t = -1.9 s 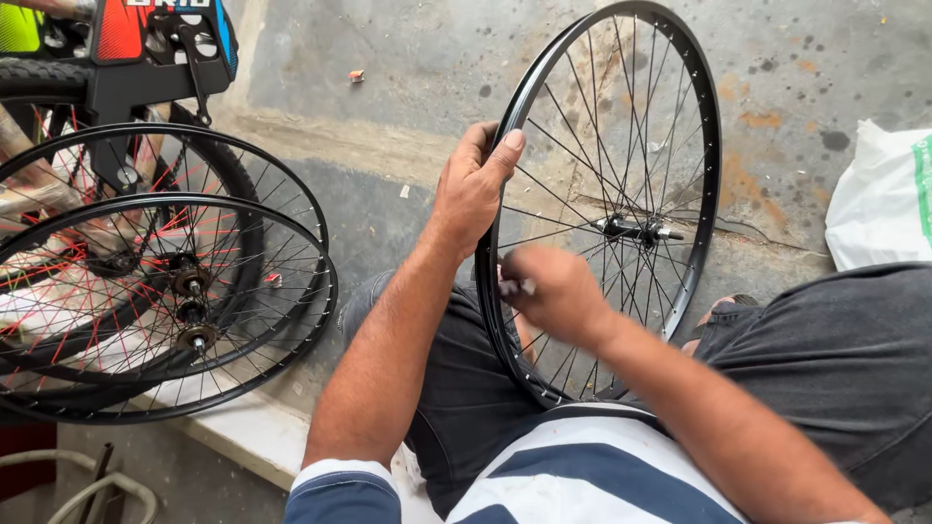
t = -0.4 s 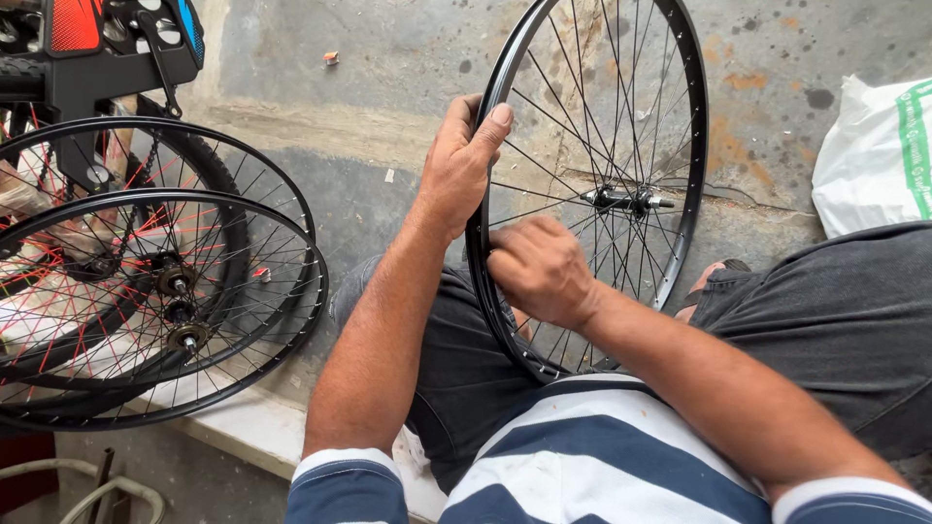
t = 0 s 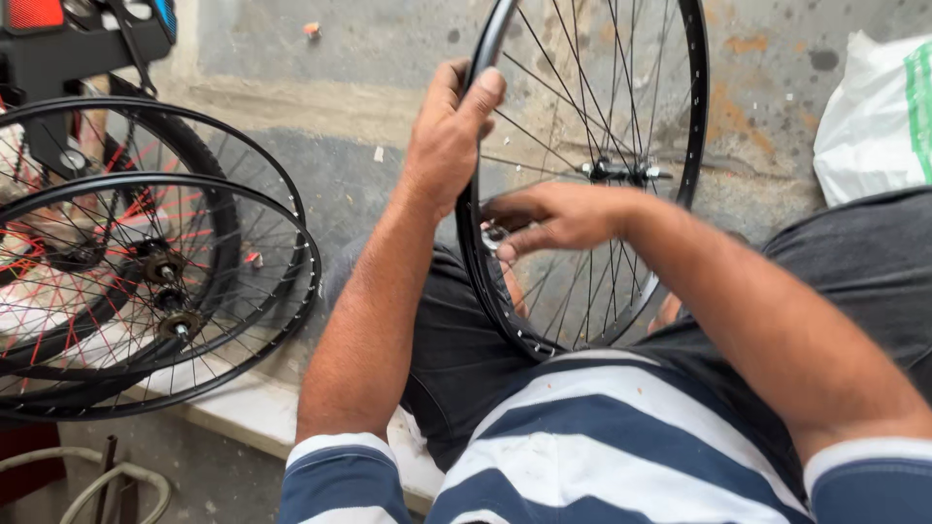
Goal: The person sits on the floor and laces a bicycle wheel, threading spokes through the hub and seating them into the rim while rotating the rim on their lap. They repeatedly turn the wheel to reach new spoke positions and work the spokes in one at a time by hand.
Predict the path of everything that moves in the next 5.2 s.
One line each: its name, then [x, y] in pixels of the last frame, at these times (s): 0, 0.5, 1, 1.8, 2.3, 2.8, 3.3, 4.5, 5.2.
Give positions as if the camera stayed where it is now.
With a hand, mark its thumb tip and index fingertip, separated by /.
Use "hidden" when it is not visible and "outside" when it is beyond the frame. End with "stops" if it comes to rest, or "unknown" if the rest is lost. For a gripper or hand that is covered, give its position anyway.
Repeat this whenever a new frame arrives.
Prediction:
black spoked bicycle wheel: [604, 170] [599, 178] [602, 176] [603, 164] [615, 166] [619, 168] [612, 168] [626, 164] [610, 171]
small round metal spoke wrench: [494, 234] [491, 256] [493, 241] [517, 201] [493, 225] [502, 231] [492, 231] [508, 228] [497, 242]
left hand: [491, 73]/[490, 67] [487, 92]/[488, 87] [483, 87]/[487, 78] [485, 61]/[489, 72] [453, 59]/[495, 90] [448, 60]/[509, 95] [445, 51]/[508, 94] [468, 36]/[522, 78] [455, 48]/[513, 89]
right hand: [503, 258]/[478, 223] [499, 268]/[498, 238] [496, 270]/[492, 232] [520, 225]/[525, 204] [501, 243]/[491, 230] [501, 237]/[496, 213] [483, 247]/[476, 220] [489, 240]/[493, 215] [493, 251]/[480, 217]

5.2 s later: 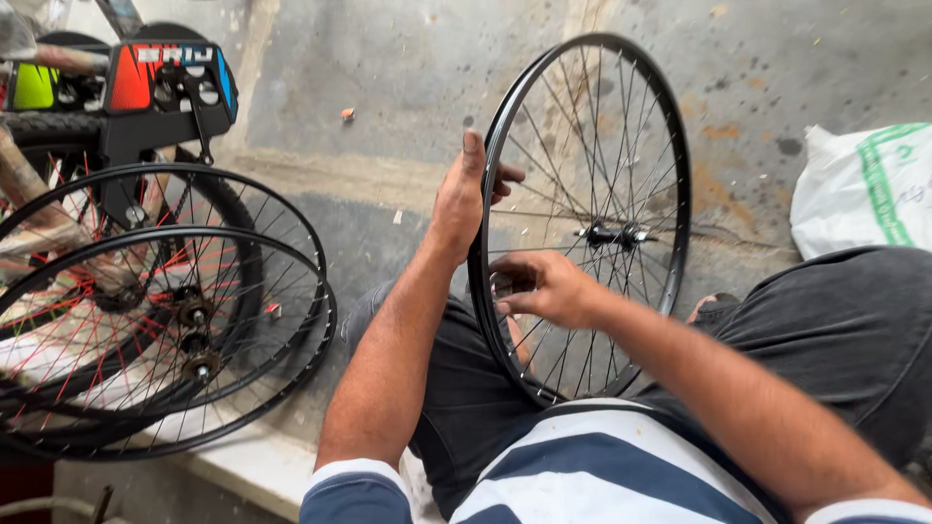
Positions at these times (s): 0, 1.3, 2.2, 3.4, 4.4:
black spoked bicycle wheel: [600, 234] [608, 223] [617, 219] [604, 227] [603, 227]
small round metal spoke wrench: [501, 297] [500, 243] [507, 241] [492, 262] [492, 264]
left hand: [467, 135]/[514, 168] [473, 126]/[497, 143] [489, 128]/[508, 132] [464, 139]/[507, 143] [504, 155]/[507, 146]
right hand: [497, 305]/[486, 275] [483, 248]/[487, 209] [473, 269]/[476, 239] [490, 281]/[483, 251] [495, 276]/[478, 249]

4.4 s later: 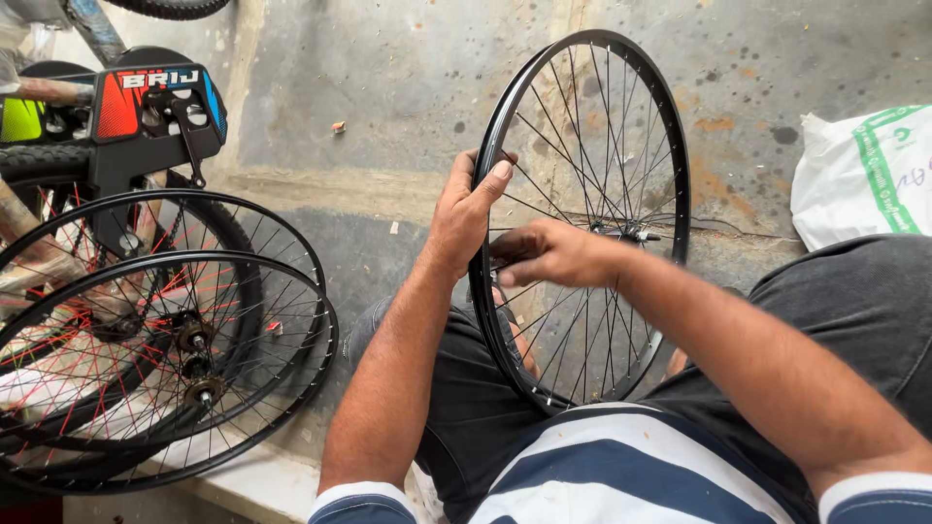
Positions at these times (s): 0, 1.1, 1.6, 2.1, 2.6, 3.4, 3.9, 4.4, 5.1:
small round metal spoke wrench: [497, 272] [501, 263] [499, 267] [507, 313] [489, 271] stops
left hand: [503, 165]/[505, 155] [506, 169]/[505, 158] [504, 156]/[501, 139] [485, 150]/[508, 160] [464, 148]/[491, 194] [452, 149]/[498, 179] [450, 149]/[492, 157] [454, 147]/[496, 158] [460, 140]/[500, 152]
right hand: [500, 284]/[481, 258] [492, 286]/[489, 260] [483, 281]/[472, 253] [516, 319]/[512, 299] [487, 268]/[480, 264] [490, 285]/[488, 254] [477, 281]/[468, 254] [480, 273]/[481, 256] [482, 282]/[481, 264]

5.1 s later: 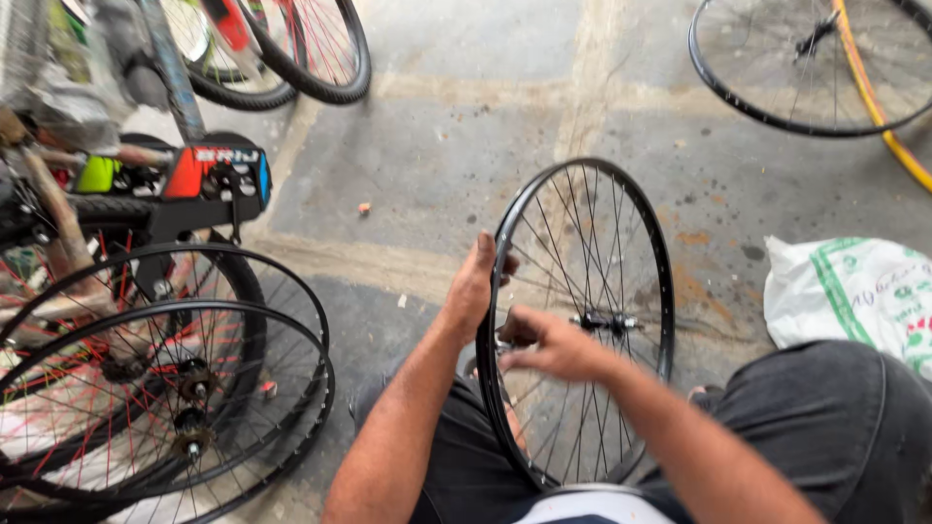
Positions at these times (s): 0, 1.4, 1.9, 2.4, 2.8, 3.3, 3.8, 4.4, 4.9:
small round metal spoke wrench: [504, 348] [499, 316] [501, 322] [502, 335] [497, 337] [497, 346] stops
left hand: [484, 233]/[514, 245] [481, 218]/[504, 253] [476, 223]/[506, 252] [482, 231]/[509, 260] [468, 242]/[505, 266] stops
right hand: [492, 356]/[491, 340] [488, 316]/[480, 303] [486, 328]/[471, 314] [488, 354]/[494, 323] [486, 353]/[485, 333] [494, 361]/[503, 334] [494, 354]/[480, 338] [498, 357]/[483, 329] [478, 347]/[487, 328]

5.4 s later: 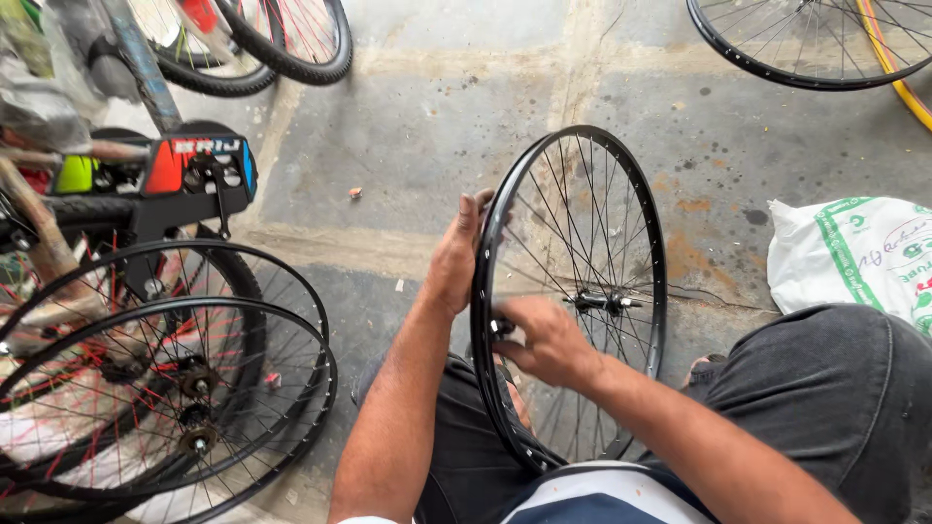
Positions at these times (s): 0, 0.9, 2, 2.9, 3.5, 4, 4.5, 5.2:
small round metal spoke wrench: [499, 327] [497, 343] [519, 326] [518, 324] [519, 331] [523, 326] [531, 349] hidden
left hand: [462, 201]/[502, 193] [469, 219]/[491, 241] [484, 199]/[501, 217] [484, 200]/[504, 224] [487, 204]/[502, 222] [486, 205]/[506, 224] [495, 215]/[512, 236] [488, 217]/[510, 228]
right hand: [486, 345]/[484, 317] [505, 339]/[496, 338] [514, 338]/[502, 316] [510, 339]/[521, 323] [509, 348]/[499, 326] [515, 344]/[520, 321] [528, 344]/[523, 324] [508, 356]/[491, 330]

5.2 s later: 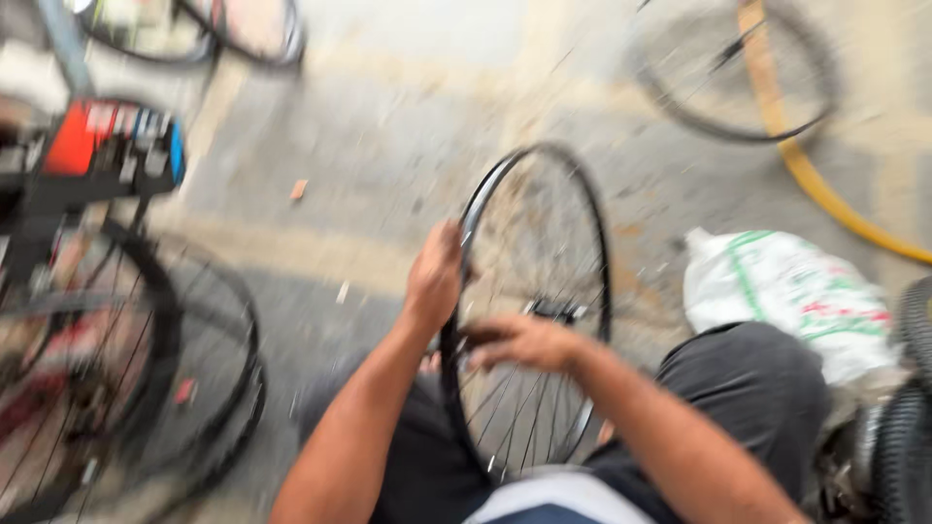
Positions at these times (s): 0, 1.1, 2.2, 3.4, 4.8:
black spoked bicycle wheel: [542, 309] [582, 304] [571, 292] [572, 280] [590, 279]
left hand: [450, 226]/[469, 238] [549, 306]/[546, 279] [574, 259]/[603, 265] [581, 276]/[614, 280] [587, 429]/[583, 338]
right hand: [464, 365]/[445, 338] [600, 287]/[603, 261] [582, 295]/[575, 247] [594, 300]/[593, 256] [640, 270]/[628, 249]

